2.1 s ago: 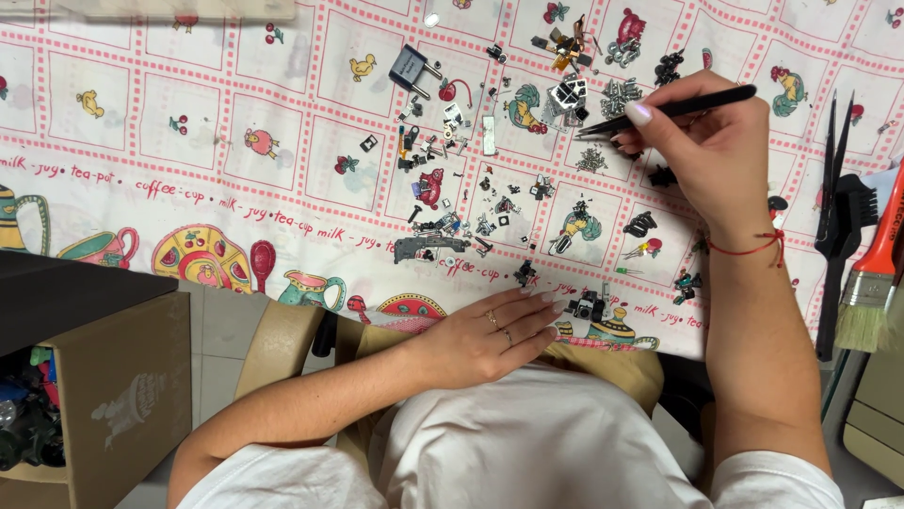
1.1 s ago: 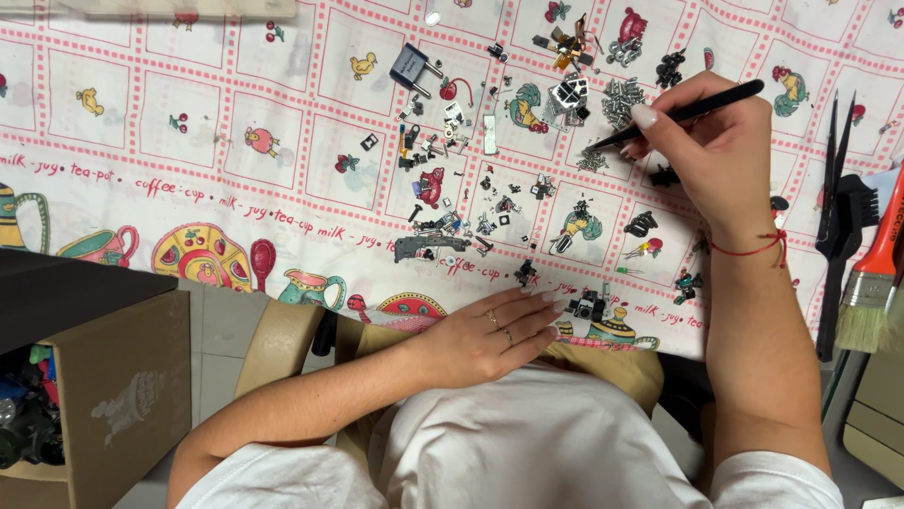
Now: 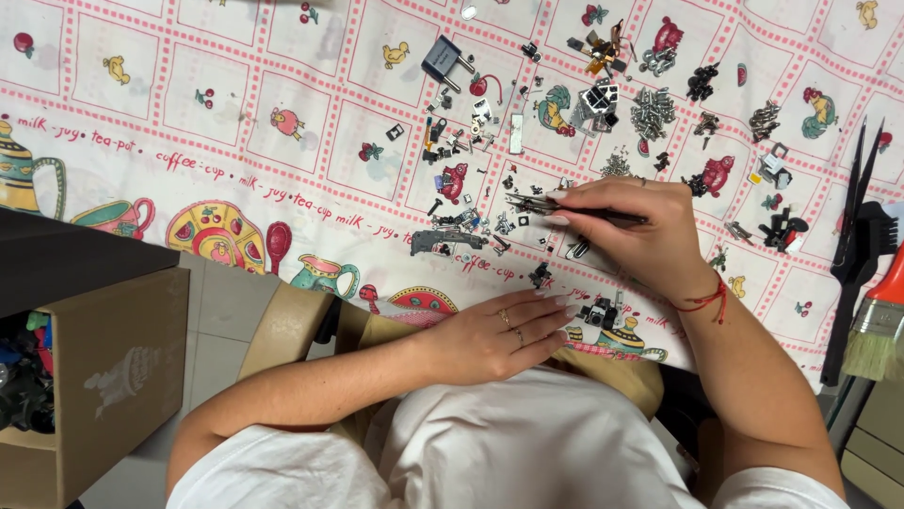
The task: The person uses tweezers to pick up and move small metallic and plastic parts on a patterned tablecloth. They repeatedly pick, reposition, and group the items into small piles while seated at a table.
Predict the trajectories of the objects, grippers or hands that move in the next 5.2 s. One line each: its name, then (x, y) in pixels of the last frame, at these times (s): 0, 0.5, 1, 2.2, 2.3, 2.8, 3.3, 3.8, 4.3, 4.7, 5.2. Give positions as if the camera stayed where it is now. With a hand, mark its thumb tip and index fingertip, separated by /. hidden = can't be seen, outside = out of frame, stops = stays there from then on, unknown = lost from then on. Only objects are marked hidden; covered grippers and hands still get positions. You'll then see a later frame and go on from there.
black tweezers: (579, 211) (581, 213) (684, 162) (715, 129) (710, 131) (655, 155) (522, 206) (512, 205) (514, 201) (575, 220) (629, 315)
right hand: (562, 214)/(563, 206) (567, 218)/(565, 213) (650, 158)/(659, 160) (688, 113)/(687, 118) (685, 115)/(679, 116) (615, 156)/(624, 137) (510, 191)/(514, 197) (496, 191)/(504, 197) (503, 188)/(512, 196) (557, 215)/(560, 219) (617, 302)/(617, 301)

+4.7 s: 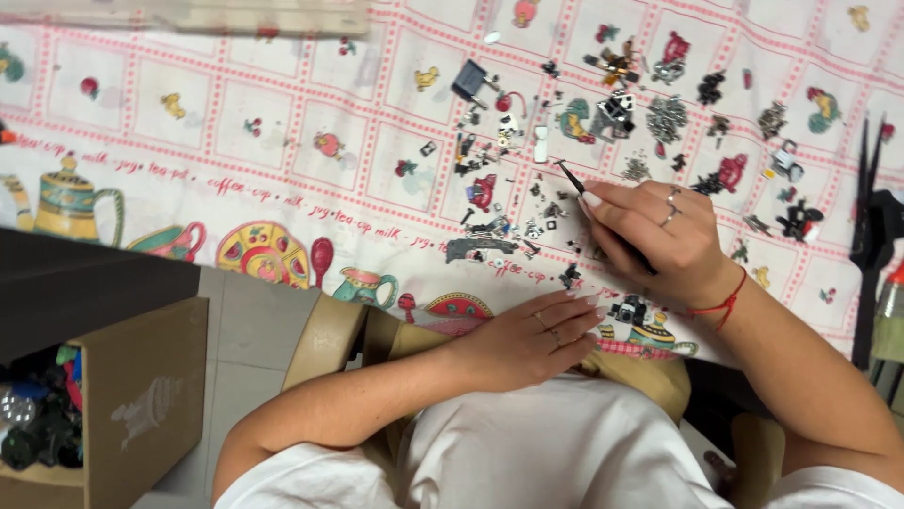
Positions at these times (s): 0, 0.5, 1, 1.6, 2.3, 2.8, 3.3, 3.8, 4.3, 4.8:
black tweezers: (606, 218) (662, 306) (642, 317) (585, 261) (547, 185) (540, 186) (603, 171) (710, 179) (680, 196) (679, 190)
right hand: (589, 214)/(591, 219) (649, 295)/(649, 294) (639, 308)/(632, 302) (571, 251)/(575, 242) (527, 181)/(531, 176) (528, 185)/(530, 181) (575, 182)/(580, 166) (679, 203)/(680, 192) (659, 222)/(654, 216) (653, 220)/(654, 207)

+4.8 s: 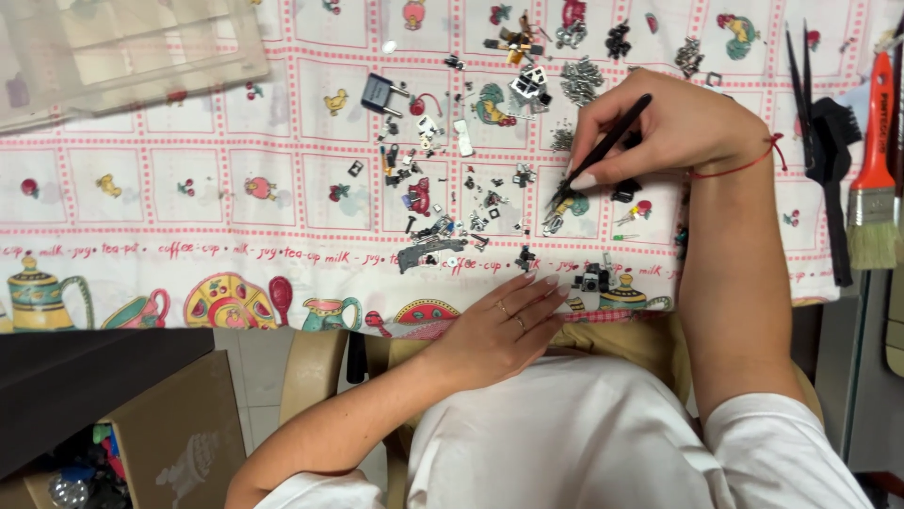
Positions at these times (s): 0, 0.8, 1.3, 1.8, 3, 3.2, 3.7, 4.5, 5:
black tweezers: (599, 151) (495, 166) (507, 158) (621, 79) (683, 90) (708, 86) (719, 81) (728, 53) (545, 133)
right hand: (582, 187)/(580, 174) (479, 179)/(473, 166) (487, 168)/(483, 156) (575, 97)/(593, 87) (648, 120)/(653, 107) (677, 112)/(677, 99) (690, 105)/(686, 93) (690, 70)/(703, 49) (529, 150)/(521, 146)

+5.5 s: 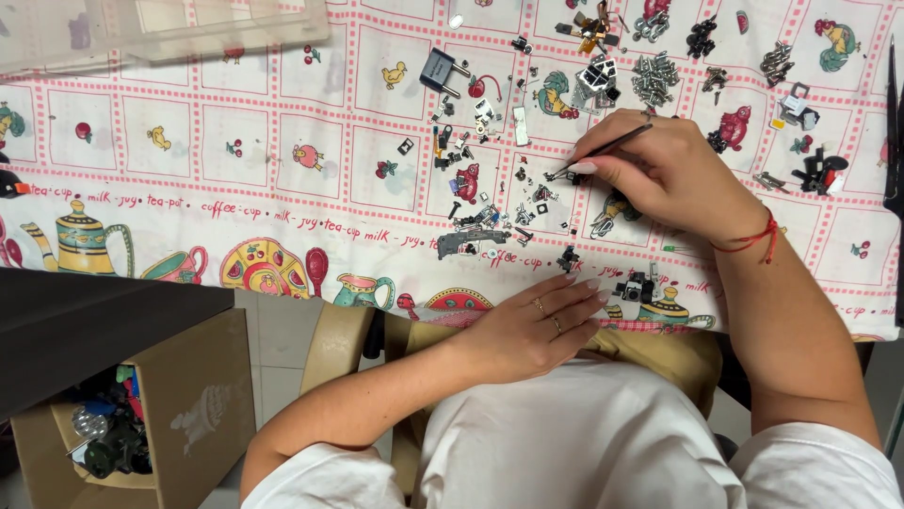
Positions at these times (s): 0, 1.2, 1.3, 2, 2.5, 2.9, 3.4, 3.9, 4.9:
black tweezers: (600, 150) (663, 133) (663, 129) (645, 134) (609, 156) (615, 155) (694, 126) (681, 137) (677, 133)
right hand: (587, 160)/(574, 161) (651, 151)/(649, 145) (647, 150)/(645, 146) (621, 153)/(612, 148) (592, 170)/(582, 166) (597, 167)/(589, 168) (671, 138)/(662, 142) (662, 154)/(654, 153) (655, 154)/(650, 148)

